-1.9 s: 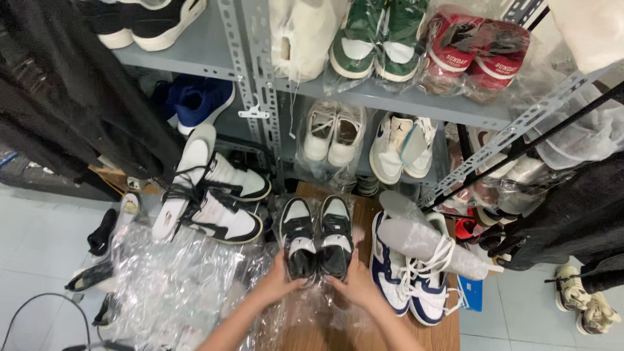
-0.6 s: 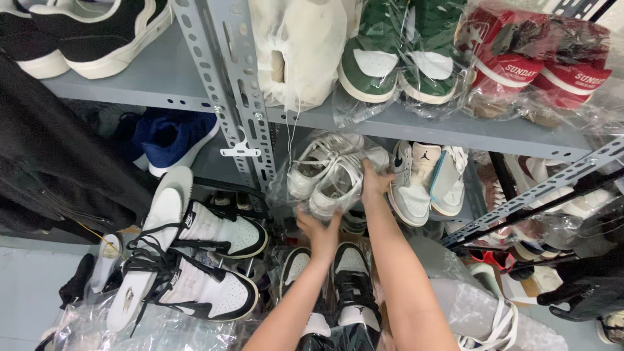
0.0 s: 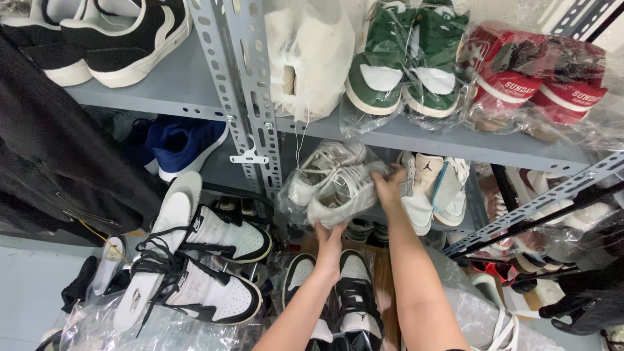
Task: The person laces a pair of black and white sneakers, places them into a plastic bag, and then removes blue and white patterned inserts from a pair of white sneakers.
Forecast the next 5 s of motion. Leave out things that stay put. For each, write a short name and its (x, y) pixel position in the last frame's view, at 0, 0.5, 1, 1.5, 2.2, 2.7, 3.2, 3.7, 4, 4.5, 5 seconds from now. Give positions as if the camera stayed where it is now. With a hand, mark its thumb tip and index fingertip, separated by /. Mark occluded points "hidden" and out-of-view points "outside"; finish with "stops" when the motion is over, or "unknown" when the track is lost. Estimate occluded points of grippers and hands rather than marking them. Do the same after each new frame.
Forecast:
bagged pair of black and white sneakers: (336, 304) (336, 304) (336, 304) (336, 304) (336, 304) (336, 304) (336, 304) (336, 304) (336, 304) (322, 302) (331, 327)
bagged pair of white sneakers: (333, 183) (340, 184) (318, 175) stops
unlaced white and grey sneaker: (417, 193) (417, 193) (417, 193) (417, 193) (412, 197) (376, 229) (314, 342) outside outside outside outside
unlaced white and grey sneaker: (451, 198) (451, 198) (451, 198) (451, 198) (447, 202) (423, 243) (384, 345) (264, 319) (248, 317) outside outside
pair of grey and blue insoles: (449, 187) (449, 187) (449, 187) (449, 187) (439, 190) (435, 227) (371, 339) (249, 328) (237, 330) outside outside
white shoelaces: (457, 171) (457, 171) (457, 171) (457, 171) (451, 172) (441, 215) (375, 346) (242, 339) (233, 343) outside outside
left hand: (343, 221)/(319, 213) (319, 203)/(288, 187) (311, 217)/(293, 193) (353, 239)/(346, 219) (408, 219)/(397, 221) (359, 271)/(352, 256) outside outside outside outside/(286, 339) outside/(278, 318)
right hand: (374, 171)/(392, 161) (347, 216)/(368, 224) (331, 197)/(355, 197) (423, 207)/(437, 208) (438, 198)/(447, 206) (438, 264)/(431, 253) outside outside/(309, 323) outside/(290, 339) (362, 311)/(360, 301) outside

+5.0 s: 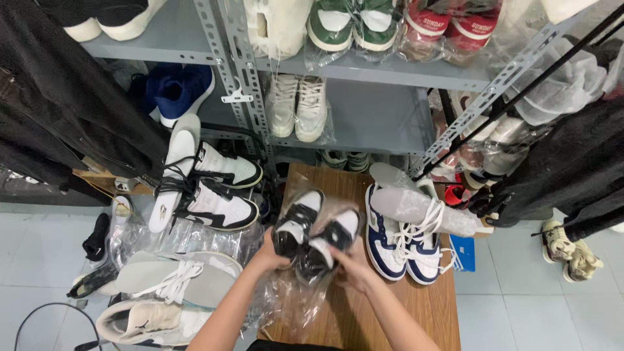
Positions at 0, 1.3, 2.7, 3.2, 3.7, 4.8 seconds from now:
bagged pair of black and white sneakers: (314, 234) (322, 284) (317, 235) (364, 134) (350, 128) (362, 112)
left hand: (291, 259)/(273, 226) (278, 251)/(284, 227) (293, 260)/(286, 253) (344, 157)/(330, 151) (334, 164)/(320, 168) (334, 178)/(338, 173)
right hand: (329, 249)/(344, 237) (352, 287)/(358, 296) (338, 267)/(338, 253) (380, 159)/(383, 157) (363, 145)/(375, 148) (351, 173)/(353, 163)

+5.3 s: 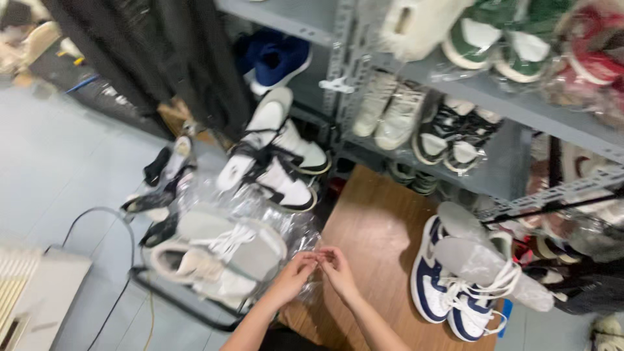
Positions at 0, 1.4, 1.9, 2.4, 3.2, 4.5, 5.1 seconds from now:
unlaced white and grey sneaker: (200, 273) (206, 303) (240, 284) (327, 278) (337, 273) (332, 272) (365, 235)
unlaced white and grey sneaker: (236, 237) (226, 279) (291, 269) (370, 302) (378, 298) (375, 299) (348, 298)
pair of grey and blue insoles: (230, 244) (209, 290) (297, 280) (368, 301) (390, 291) outside outside
white shoelaces: (230, 242) (220, 276) (307, 274) (366, 291) (384, 284) outside outside
left hand: (312, 265)/(315, 258) (159, 291)/(161, 281) (208, 233)/(221, 219) (321, 235)/(325, 224) (352, 313)/(320, 267) (364, 282)/(343, 270) (347, 267)/(349, 255)
right hand: (321, 259)/(322, 250) (258, 286)/(266, 269) (337, 299)/(338, 277) (375, 334)/(374, 323) (363, 317)/(402, 305) outside outside

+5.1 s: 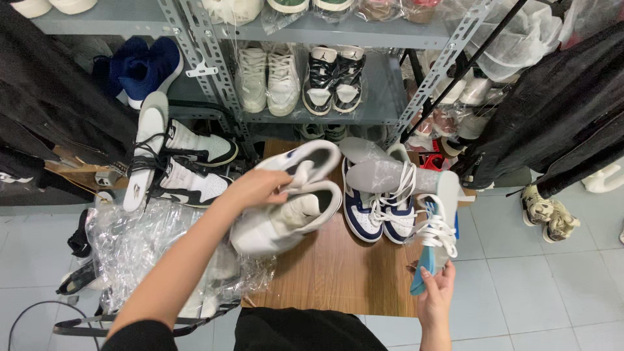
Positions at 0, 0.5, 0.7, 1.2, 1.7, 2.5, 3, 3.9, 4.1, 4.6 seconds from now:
unlaced white and grey sneaker: (295, 166) (316, 210) (322, 220) (322, 224) (322, 224) (312, 223) (314, 224) (324, 211) stops
unlaced white and grey sneaker: (286, 219) (279, 201) (293, 195) (286, 199) (278, 211) (265, 219) (274, 219) (276, 214) stops
pair of grey and blue insoles: (436, 232) (405, 237) (394, 232) (383, 211) (376, 230) (371, 243) (371, 243) (355, 255) (356, 231) (341, 202)
white shoelaces: (436, 232) (400, 234) (394, 229) (380, 211) (375, 235) (377, 243) (377, 243) (354, 258) (356, 249) (358, 223)
left hand: (285, 198)/(285, 187) (291, 203)/(298, 198) (307, 202)/(315, 198) (300, 244)/(295, 230) (286, 261)/(291, 238) (283, 229)/(280, 219) (268, 191)/(269, 187) (334, 242)/(333, 227) (351, 236)/(341, 206) (321, 179)/(317, 179)
right hand: (422, 270)/(438, 251) (395, 274)/(411, 256) (388, 268)/(403, 250) (378, 250)/(391, 227) (366, 268)/(395, 254) (334, 211)/(324, 200) (337, 199)/(333, 186) (364, 232)/(369, 231) (371, 232)/(376, 231) (373, 241)/(377, 232)

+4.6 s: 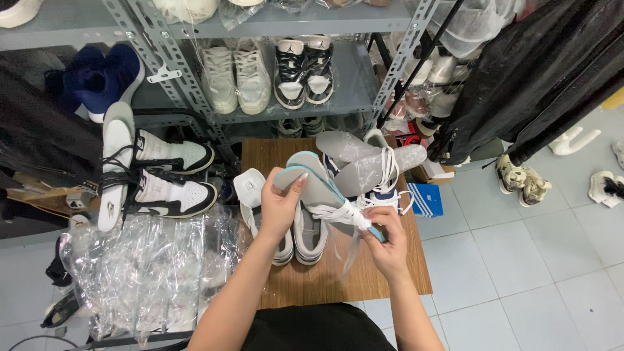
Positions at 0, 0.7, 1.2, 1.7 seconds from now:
pair of grey and blue insoles: (327, 198) (309, 191) (237, 182) (173, 193)
white shoelaces: (346, 216) (329, 200) (323, 189) (361, 194)
left hand: (304, 177)/(300, 178) (290, 185)/(283, 187) (185, 159)/(180, 160) (107, 175)/(98, 169)
right hand: (363, 232)/(366, 222) (345, 214)/(350, 206) (443, 195)/(442, 208) (517, 207)/(504, 210)

